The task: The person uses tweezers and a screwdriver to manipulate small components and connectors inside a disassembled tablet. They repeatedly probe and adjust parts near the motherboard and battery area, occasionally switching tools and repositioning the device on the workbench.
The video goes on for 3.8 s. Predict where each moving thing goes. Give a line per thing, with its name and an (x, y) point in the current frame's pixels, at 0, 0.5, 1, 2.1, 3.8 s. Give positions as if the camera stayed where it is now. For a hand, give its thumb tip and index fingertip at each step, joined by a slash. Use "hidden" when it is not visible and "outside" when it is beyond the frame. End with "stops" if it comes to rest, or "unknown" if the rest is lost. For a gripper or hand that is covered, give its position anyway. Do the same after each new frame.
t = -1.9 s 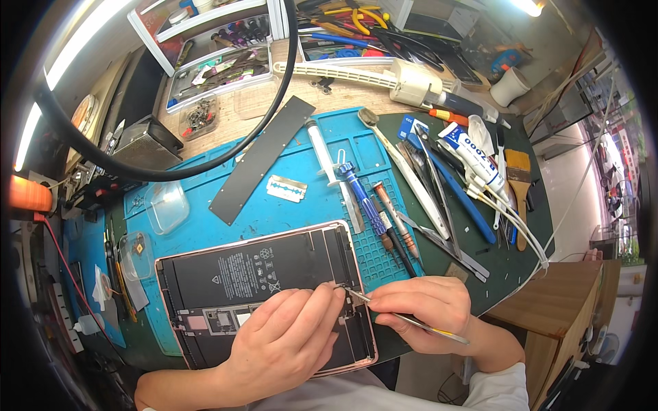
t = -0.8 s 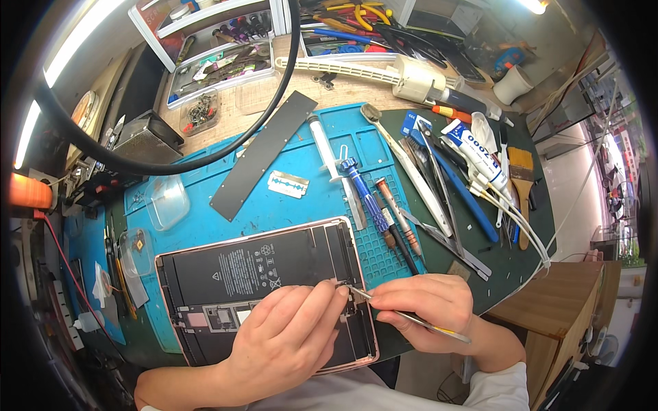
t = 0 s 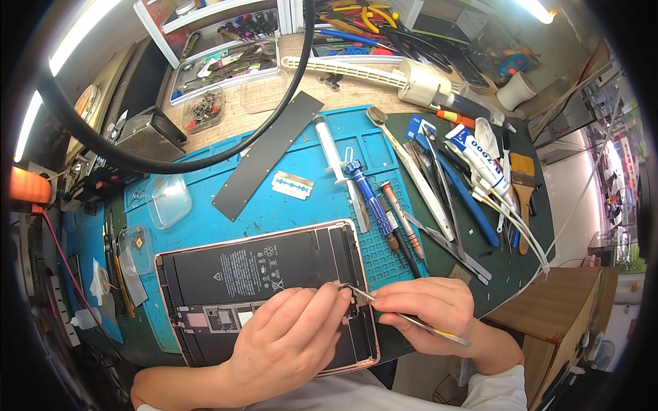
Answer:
metal tweezers with yellow band: (410, 319) (411, 319) hidden (414, 319) (416, 336)
left hand: (323, 336)/(343, 295) (324, 333)/(338, 296) (324, 333)/(338, 297) (322, 331)/(340, 294) (316, 343)/(339, 313)

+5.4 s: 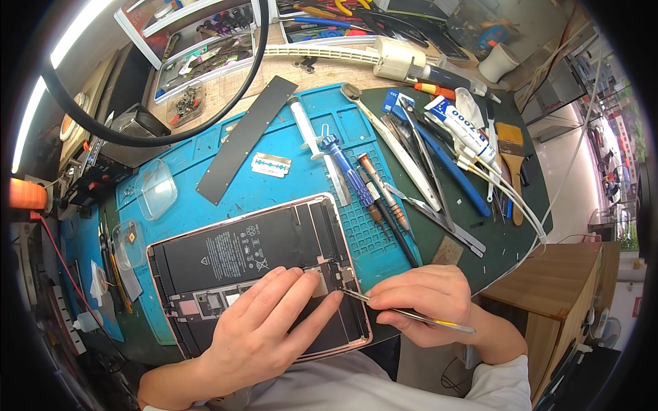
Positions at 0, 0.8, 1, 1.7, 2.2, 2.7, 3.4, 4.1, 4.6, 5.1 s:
metal tweezers with yellow band: (409, 313) (407, 313) (407, 312) (412, 307) (421, 233) (420, 221) stops
silver and copper precision screwdriver: (386, 191) (386, 191) (386, 191) (386, 191) (386, 191) (386, 191) (386, 191) (379, 119) (224, 129) (195, 185)
left hand: (296, 324)/(332, 296) (305, 323)/(330, 294) (300, 323)/(331, 293) (304, 320)/(329, 291) (289, 309)/(306, 275) (302, 317)/(314, 287) (230, 381)/(219, 361) (128, 217)/(119, 196) (151, 235)/(139, 211) (176, 240)/(165, 218)
right hand: (375, 316)/(376, 301) (374, 314)/(373, 301) (374, 314)/(373, 302) (378, 307)/(382, 293) (449, 242)/(431, 219) (442, 275)/(443, 259) (462, 281)/(464, 278) (376, 102)/(382, 106) (233, 129)/(232, 93) (217, 175)/(221, 114)

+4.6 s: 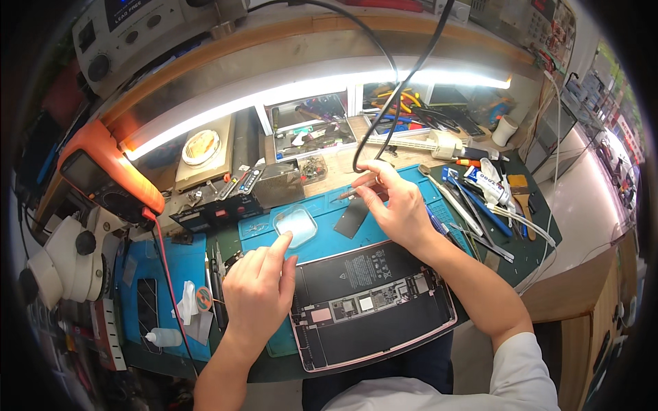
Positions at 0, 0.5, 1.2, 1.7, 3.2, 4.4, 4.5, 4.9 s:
silver and copper precision screwdriver: (362, 188) (366, 214) (355, 236) (448, 270) (494, 254) (466, 245) (465, 246) (464, 250)
left hand: (287, 259)/(289, 236) (309, 264)/(305, 245) (318, 266)/(311, 263) (360, 278)/(355, 275) (431, 269)/(434, 268) (402, 255)/(405, 249) (403, 257)/(408, 252) (404, 257)/(410, 254)
right hand: (360, 190)/(360, 166) (368, 213)/(373, 178) (355, 235)/(348, 196) (435, 262)/(444, 218) (480, 254)/(500, 199) (461, 243)/(477, 196) stops

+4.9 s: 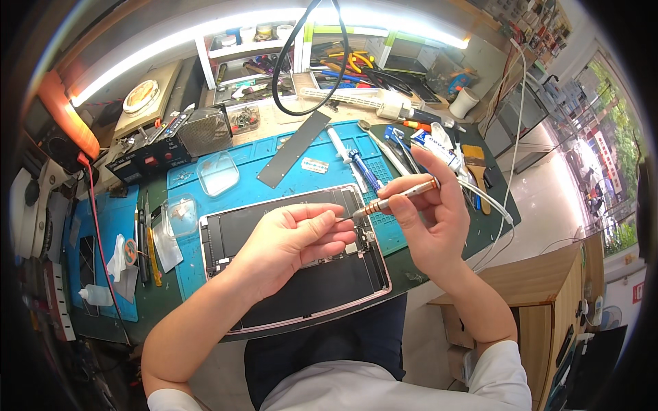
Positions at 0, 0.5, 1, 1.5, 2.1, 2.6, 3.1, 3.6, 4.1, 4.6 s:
silver and copper precision screwdriver: (394, 200) (389, 204) (388, 205) (384, 208) (398, 206) (305, 160) (210, 118) (165, 110) (174, 110) (183, 115)
left hand: (329, 210)/(340, 211) (326, 208)/(335, 211) (327, 207)/(335, 213) (327, 208)/(335, 213) (328, 213)/(333, 207) (302, 213)/(310, 215) (294, 213)/(307, 207) (297, 209)/(306, 201) (297, 207)/(306, 202) (279, 197)/(290, 194)
right hand: (392, 201)/(412, 147) (385, 206)/(406, 151) (384, 208)/(406, 152) (381, 212)/(395, 163) (396, 208)/(413, 160) (311, 164)/(317, 135) (223, 121)/(220, 111) (172, 113)/(171, 105) (180, 109)/(181, 101) (181, 117)/(187, 116)

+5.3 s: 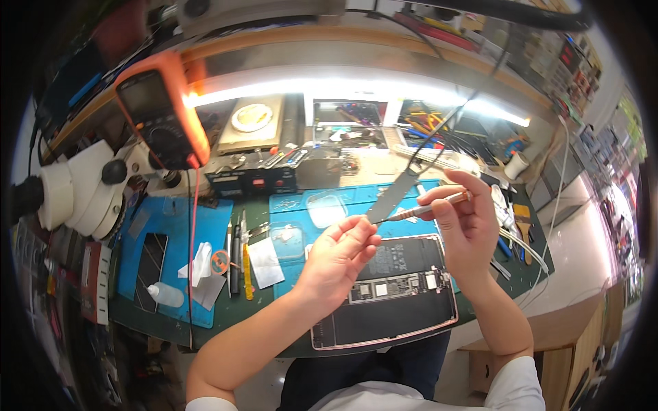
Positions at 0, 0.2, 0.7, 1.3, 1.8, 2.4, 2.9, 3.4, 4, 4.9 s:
silver and copper precision screwdriver: (422, 211) (431, 214) (423, 216) (431, 222) (456, 241) (471, 258) (468, 258) (458, 262) (463, 258) (462, 257)
left hand: (362, 220)/(366, 220) (358, 222)/(364, 222) (358, 226)/(363, 226) (369, 235)/(371, 233) (384, 263)/(387, 247) (423, 283)/(439, 271) (425, 283)/(441, 271) (422, 284)/(437, 271) (351, 245)/(361, 231) (354, 251)/(362, 237)
right hand: (434, 203)/(442, 171) (438, 207)/(447, 176) (428, 210)/(435, 173) (419, 228)/(436, 179) (447, 242)/(464, 201) (462, 261)/(472, 226) (460, 262)/(468, 228) (457, 266)/(457, 238) (454, 266)/(460, 228) (455, 264)/(457, 227)

